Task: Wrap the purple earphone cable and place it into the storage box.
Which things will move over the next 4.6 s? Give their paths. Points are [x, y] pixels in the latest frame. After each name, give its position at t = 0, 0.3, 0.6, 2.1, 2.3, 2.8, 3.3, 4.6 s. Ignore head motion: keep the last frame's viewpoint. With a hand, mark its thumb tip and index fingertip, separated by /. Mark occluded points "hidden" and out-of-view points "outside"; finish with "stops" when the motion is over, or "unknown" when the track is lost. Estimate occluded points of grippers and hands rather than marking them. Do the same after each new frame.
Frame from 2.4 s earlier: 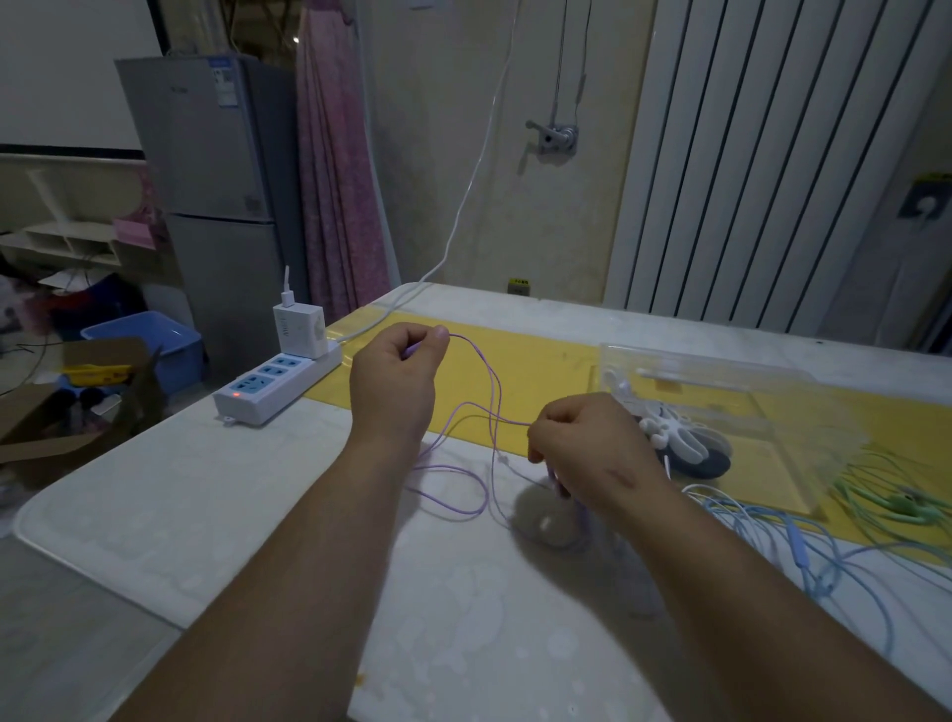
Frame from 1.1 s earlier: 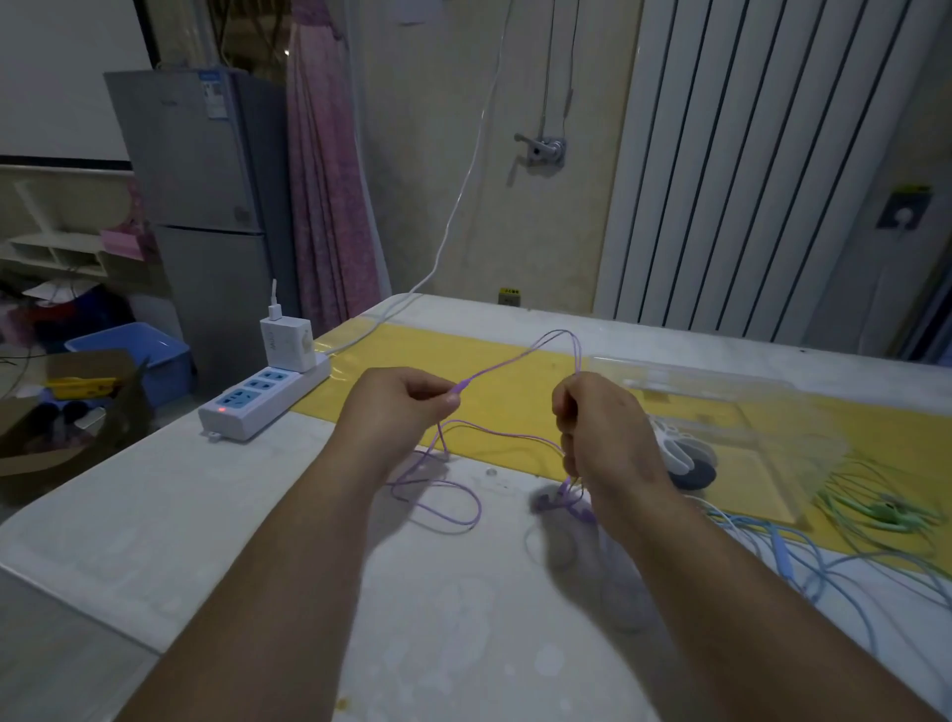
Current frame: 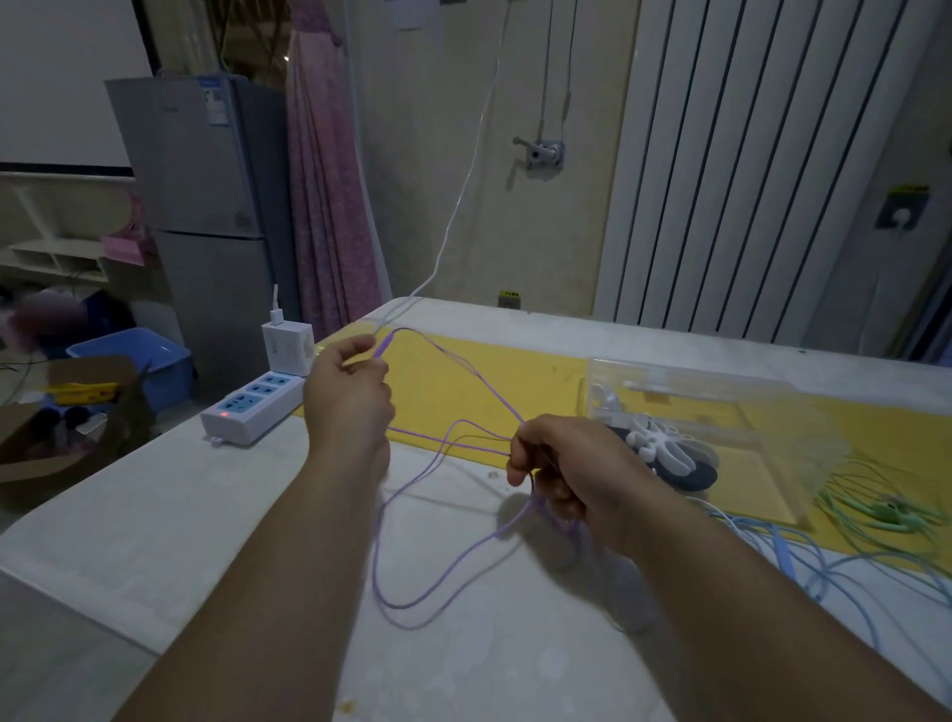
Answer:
purple earphones: [476, 439] [479, 436] [491, 442] [505, 430] [500, 423] [498, 412] [485, 410] [488, 419]
left hand: [381, 369]/[375, 342] [381, 400]/[413, 380] [420, 404]/[448, 382] [503, 426]/[504, 414] [477, 392]/[472, 398] [429, 356]/[417, 322] [357, 362]/[360, 360] [374, 357]/[389, 365]
right hand: [526, 438]/[518, 467] [531, 419]/[522, 442] [530, 430]/[528, 453] [532, 400]/[512, 423] [524, 402]/[509, 421] [541, 400]/[523, 407] [538, 399]/[528, 411] [541, 383]/[532, 409]

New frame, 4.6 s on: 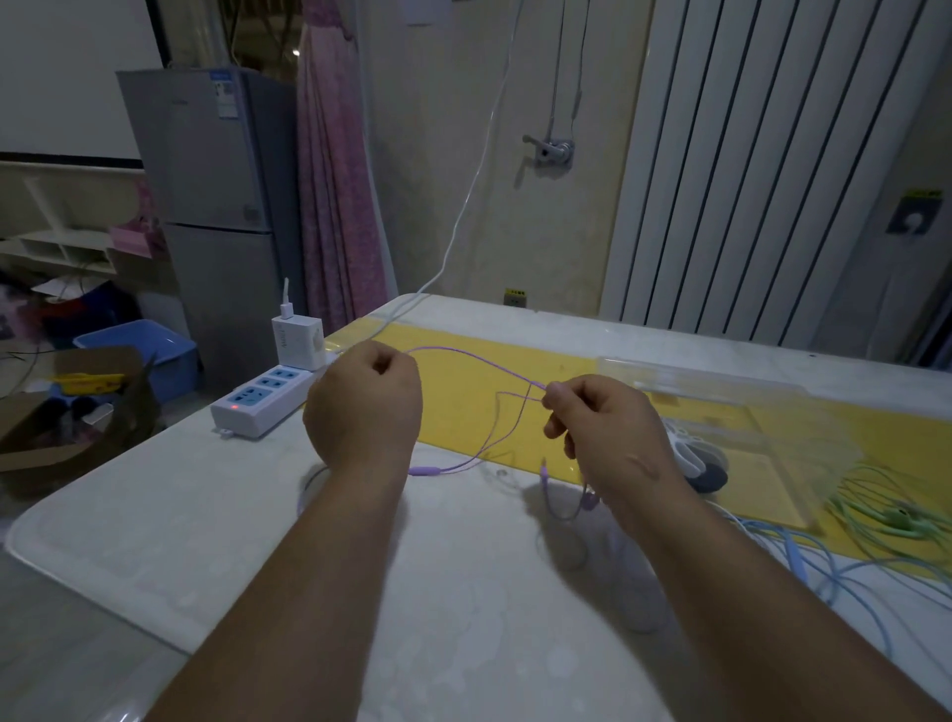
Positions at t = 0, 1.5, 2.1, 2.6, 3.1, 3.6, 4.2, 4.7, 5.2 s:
purple earphones: [498, 417] [512, 394] [501, 417] [497, 400] [494, 411] [503, 391] [509, 379] [520, 371] [548, 390]
left hand: [386, 352]/[400, 361] [501, 389]/[485, 403] [404, 342]/[411, 369] [445, 436]/[449, 441] [480, 391]/[515, 332] [474, 372]/[477, 385] [479, 384]/[464, 402] [485, 368]/[479, 393] [480, 407]/[489, 420]
right hand: [553, 382]/[543, 408] [551, 384]/[543, 403] [549, 384]/[550, 420] [568, 379]/[554, 390] [550, 389]/[540, 402] [556, 390]/[546, 375] [555, 381]/[544, 401] [596, 357]/[575, 391] [670, 343]/[625, 360]

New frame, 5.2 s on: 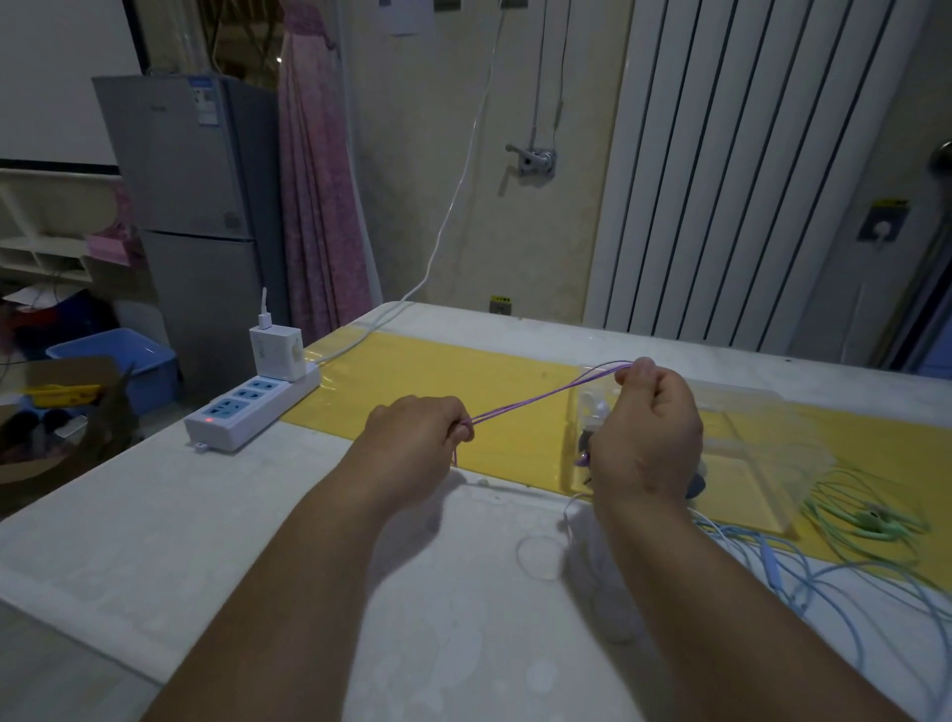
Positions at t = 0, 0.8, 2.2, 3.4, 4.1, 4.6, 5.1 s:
purple earphones: [528, 399] [486, 396] [454, 415] [449, 409] [441, 413] [439, 412] [426, 444]
left hand: [461, 417]/[471, 429] [473, 398]/[471, 392] [360, 352]/[386, 368] [347, 354]/[370, 377] [345, 332]/[363, 332] [344, 326]/[379, 343] [324, 361]/[356, 359]
right hand: [646, 352]/[603, 368] [535, 399]/[518, 417] [498, 431]/[520, 469] [505, 428]/[504, 455] [509, 426]/[505, 457] [503, 415]/[503, 447] [493, 466]/[515, 501]

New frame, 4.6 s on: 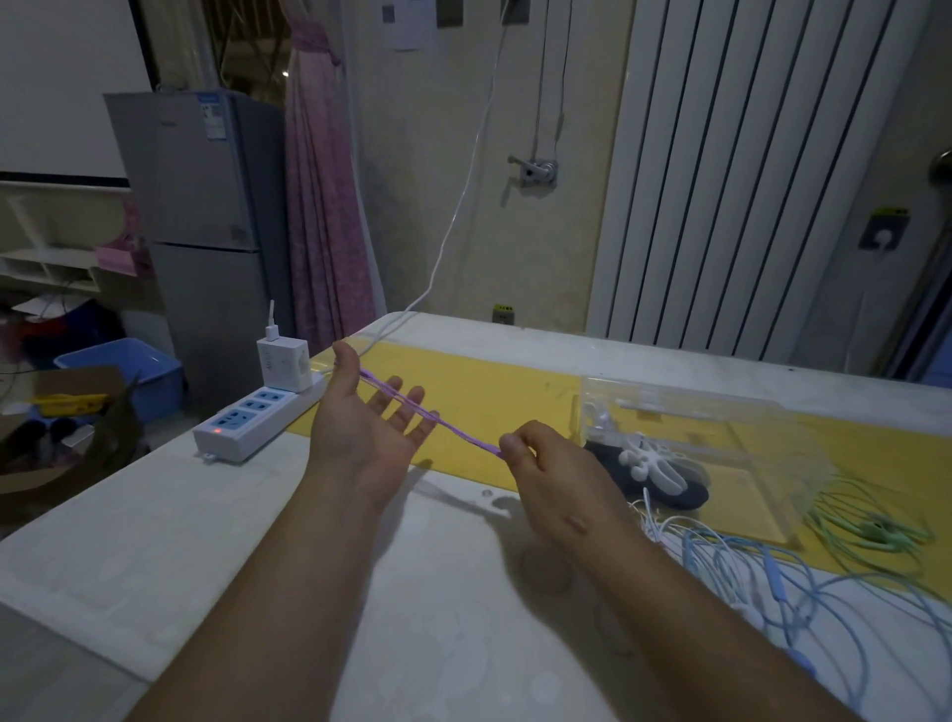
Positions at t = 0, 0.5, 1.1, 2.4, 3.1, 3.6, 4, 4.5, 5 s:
purple earphones: [443, 423] [430, 454] [433, 459] [484, 501] [498, 495] [504, 462] [510, 450] [518, 428] [519, 437]
left hand: [350, 339]/[384, 355] [330, 373]/[361, 371] [325, 372]/[359, 372] [471, 404]/[484, 440] [498, 425]/[481, 469] [483, 420]/[471, 441] [498, 456]/[482, 445] [475, 422]/[470, 412] [482, 427]/[479, 416]
right hand: [506, 426]/[507, 458] [496, 477]/[518, 512] [484, 480]/[501, 513] [517, 423]/[513, 421] [511, 431]/[512, 442] [526, 429]/[520, 432] [539, 437]/[539, 444] [551, 410]/[573, 439] [568, 379]/[550, 449]

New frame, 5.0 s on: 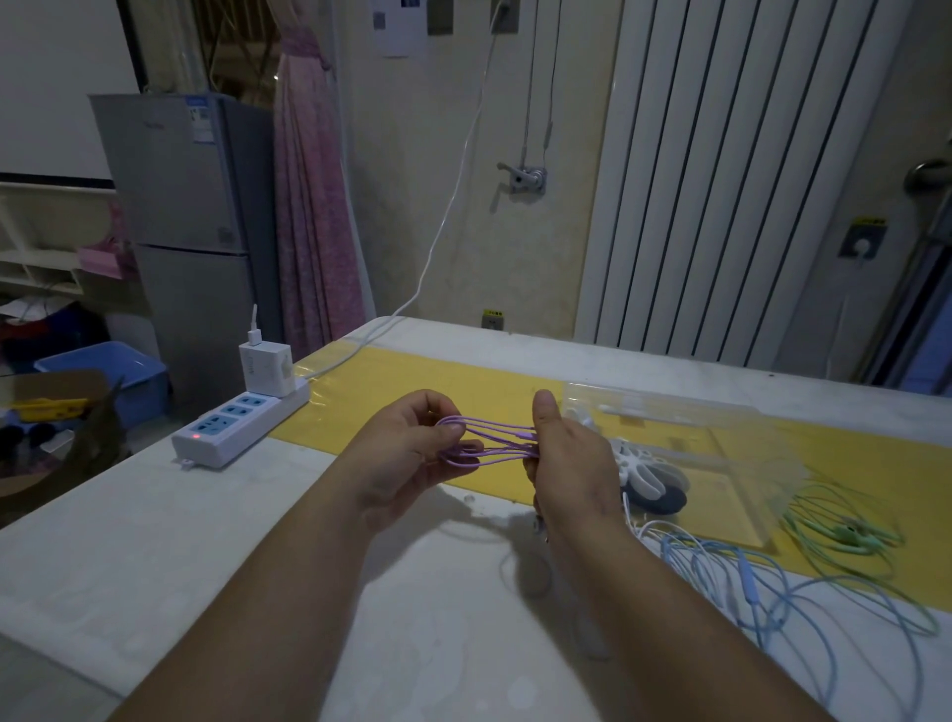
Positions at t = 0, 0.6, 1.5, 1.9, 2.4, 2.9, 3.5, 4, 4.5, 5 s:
purple earphones: [500, 442] [493, 443] [496, 450] [489, 457] [475, 466] [470, 453] [454, 448] [484, 500] [542, 533] [590, 550]
left hand: [464, 432]/[460, 422] [456, 433]/[456, 423] [449, 423]/[458, 417] [449, 419]/[456, 412] [445, 412]/[455, 410] [446, 413]/[457, 410] [421, 410]/[433, 403] [468, 470]/[476, 468] [549, 507]/[550, 500] [582, 515]/[600, 513]
right hand: [548, 385]/[530, 454] [533, 413]/[511, 423] [530, 419]/[497, 458] [523, 451]/[493, 445] [505, 469]/[478, 473] [470, 459]/[471, 502] [464, 460]/[454, 490] [517, 546]/[507, 499] [596, 586]/[581, 557] [640, 581]/[629, 568]

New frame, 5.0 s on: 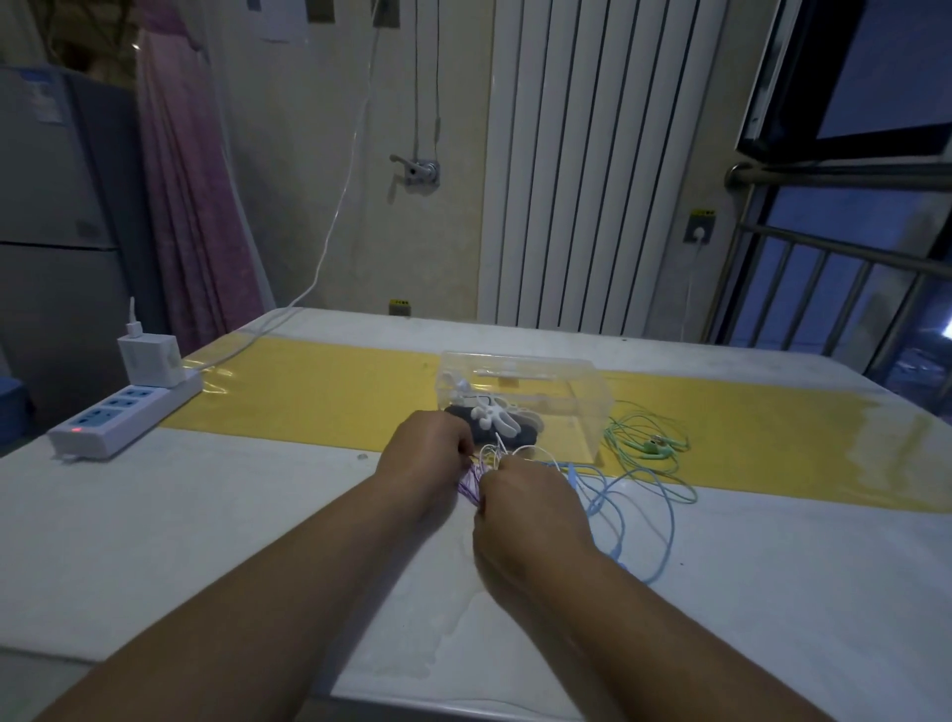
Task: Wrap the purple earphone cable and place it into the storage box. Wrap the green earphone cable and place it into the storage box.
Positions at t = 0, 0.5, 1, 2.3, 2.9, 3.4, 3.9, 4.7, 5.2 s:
purple earphones: [470, 487] [470, 489] [470, 487] hidden hidden [509, 533] stops
green earphones: [647, 444] [647, 444] [647, 444] [659, 448] [634, 446] [649, 428] [656, 368] [578, 279] [550, 286]
left hand: [458, 456]/[472, 453] [456, 471]/[471, 476] [450, 465]/[468, 469] [642, 395]/[675, 380] [612, 434]/[614, 426] [631, 392]/[635, 396] [647, 333]/[662, 339] [549, 281]/[558, 283] [530, 318]/[569, 314]
right hand: [492, 492]/[487, 486] [503, 490]/[496, 487] [496, 503]/[495, 508] [675, 453]/[666, 430] [637, 459]/[652, 456] [680, 447]/[668, 445] [642, 395]/[669, 364] [603, 280]/[594, 290] [572, 282]/[560, 301]

